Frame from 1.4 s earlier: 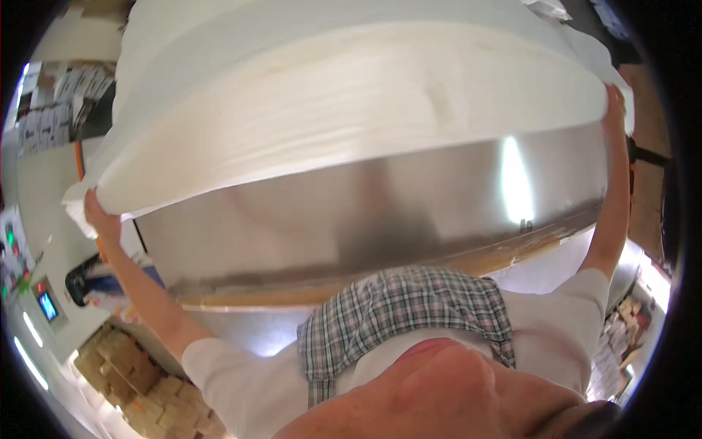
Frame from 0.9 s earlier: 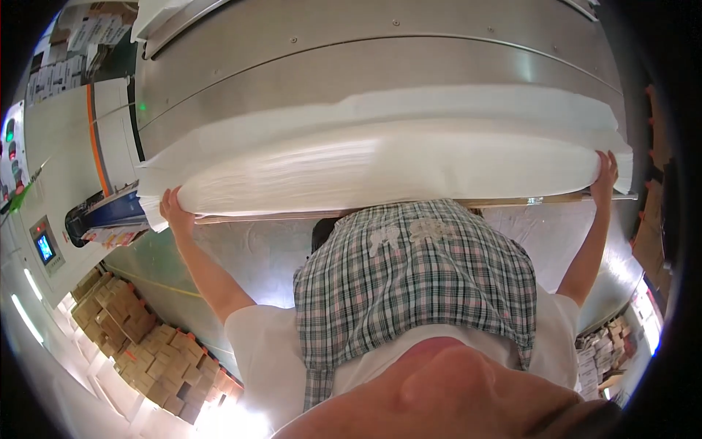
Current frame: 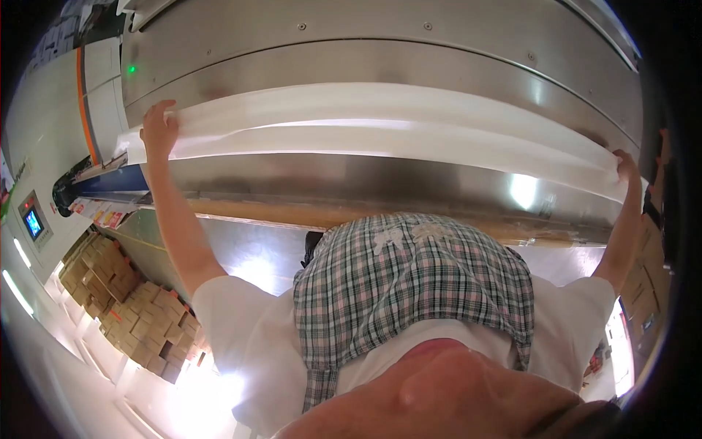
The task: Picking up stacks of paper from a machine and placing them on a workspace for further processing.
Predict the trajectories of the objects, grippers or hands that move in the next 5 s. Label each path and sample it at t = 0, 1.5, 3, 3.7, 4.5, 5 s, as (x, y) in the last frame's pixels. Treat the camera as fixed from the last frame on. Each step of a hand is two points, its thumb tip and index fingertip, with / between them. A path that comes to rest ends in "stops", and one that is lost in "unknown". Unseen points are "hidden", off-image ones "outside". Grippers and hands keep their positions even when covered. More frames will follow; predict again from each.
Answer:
long stack of white paper: (384, 123) (365, 83) (445, 103) (447, 108) (461, 116) (390, 156)
left hand: (170, 122)/(178, 108) (155, 148)/(152, 149) (174, 143)/(173, 141) (195, 134)/(192, 140) (212, 131)/(203, 127) (211, 129)/(204, 124)
right hand: (619, 169)/(614, 150) (195, 150)/(185, 143) (612, 165)/(615, 161) (629, 165)/(630, 158) (634, 145)/(636, 138) (619, 132)/(617, 125)

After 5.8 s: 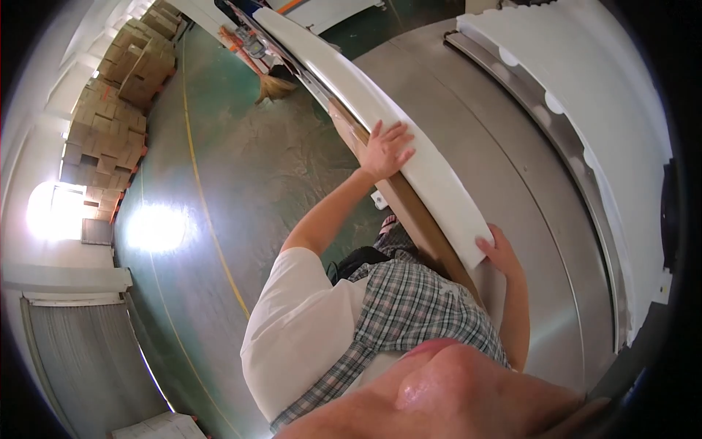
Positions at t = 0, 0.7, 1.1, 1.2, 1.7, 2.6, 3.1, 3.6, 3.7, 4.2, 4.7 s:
long stack of white paper: (367, 104) (274, 40) (258, 32) (267, 29) (211, 4) (211, 4) (211, 4) hidden hidden hidden hidden
left hand: (407, 149)/(409, 135) (362, 117)/(361, 106) (352, 115)/(348, 110) (353, 117)/(346, 114) (357, 122)/(350, 121) (358, 124)/(353, 125) (364, 125)/(360, 125) (372, 127)/(373, 127) (372, 127)/(370, 128) (370, 122)/(365, 123) (359, 121)/(353, 122)
right hand: (479, 240)/(482, 230) (392, 135)/(404, 133) (363, 101)/(376, 97) (356, 94)/(369, 93) (450, 118)/(457, 112) (512, 233)/(527, 238) (517, 235)/(529, 237) (496, 98)/(507, 95) (480, 86)/(491, 82) (479, 99)/(490, 97) (550, 233)/(559, 241)

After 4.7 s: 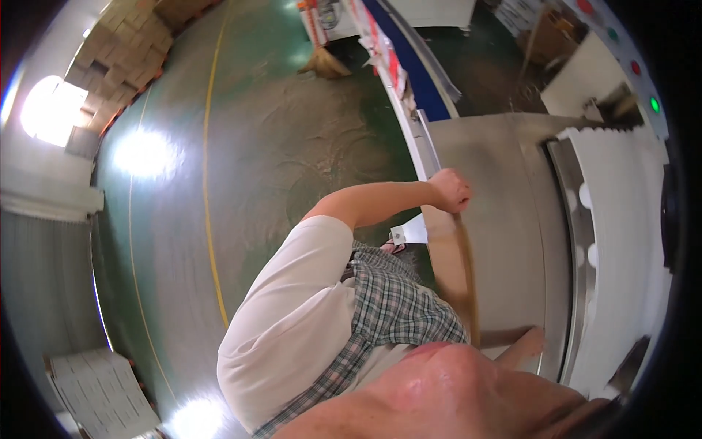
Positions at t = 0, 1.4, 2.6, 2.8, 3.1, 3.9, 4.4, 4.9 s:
left hand: (464, 201)/(458, 198) (447, 200)/(447, 194) (266, 69)/(265, 73) (258, 71)/(257, 72) (273, 55)/(272, 58) (290, 38)/(288, 40) stops
right hand: (538, 331)/(541, 338) (496, 323)/(492, 329) (356, 128)/(353, 132) (345, 68)/(347, 72) (332, 21)/(338, 22) (354, 12)/(356, 17) (355, 12)/(360, 18) (355, 14)/(363, 19)

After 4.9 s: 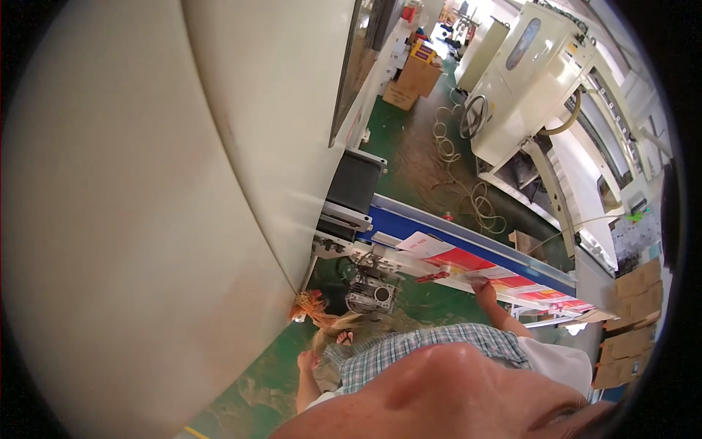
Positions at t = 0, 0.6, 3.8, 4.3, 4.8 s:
left hand: (313, 351)/(316, 354) (310, 356)/(312, 356) (603, 332)/(599, 336) (608, 308)/(606, 308) (607, 285)/(606, 288)
right hand: (471, 286)/(482, 285) (472, 284)/(479, 287) (606, 360)/(605, 361) (595, 322)/(593, 321) (620, 277)/(619, 278)

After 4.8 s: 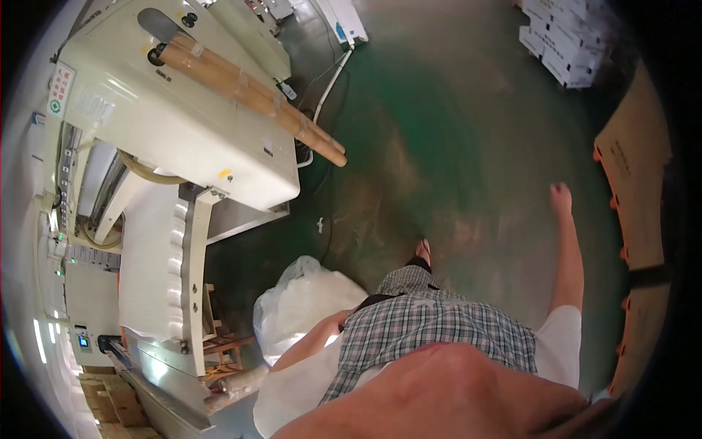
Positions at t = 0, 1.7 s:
left hand: (361, 308)/(367, 315) (374, 52)/(377, 57)
right hand: (553, 185)/(555, 188) (465, 47)/(465, 49)

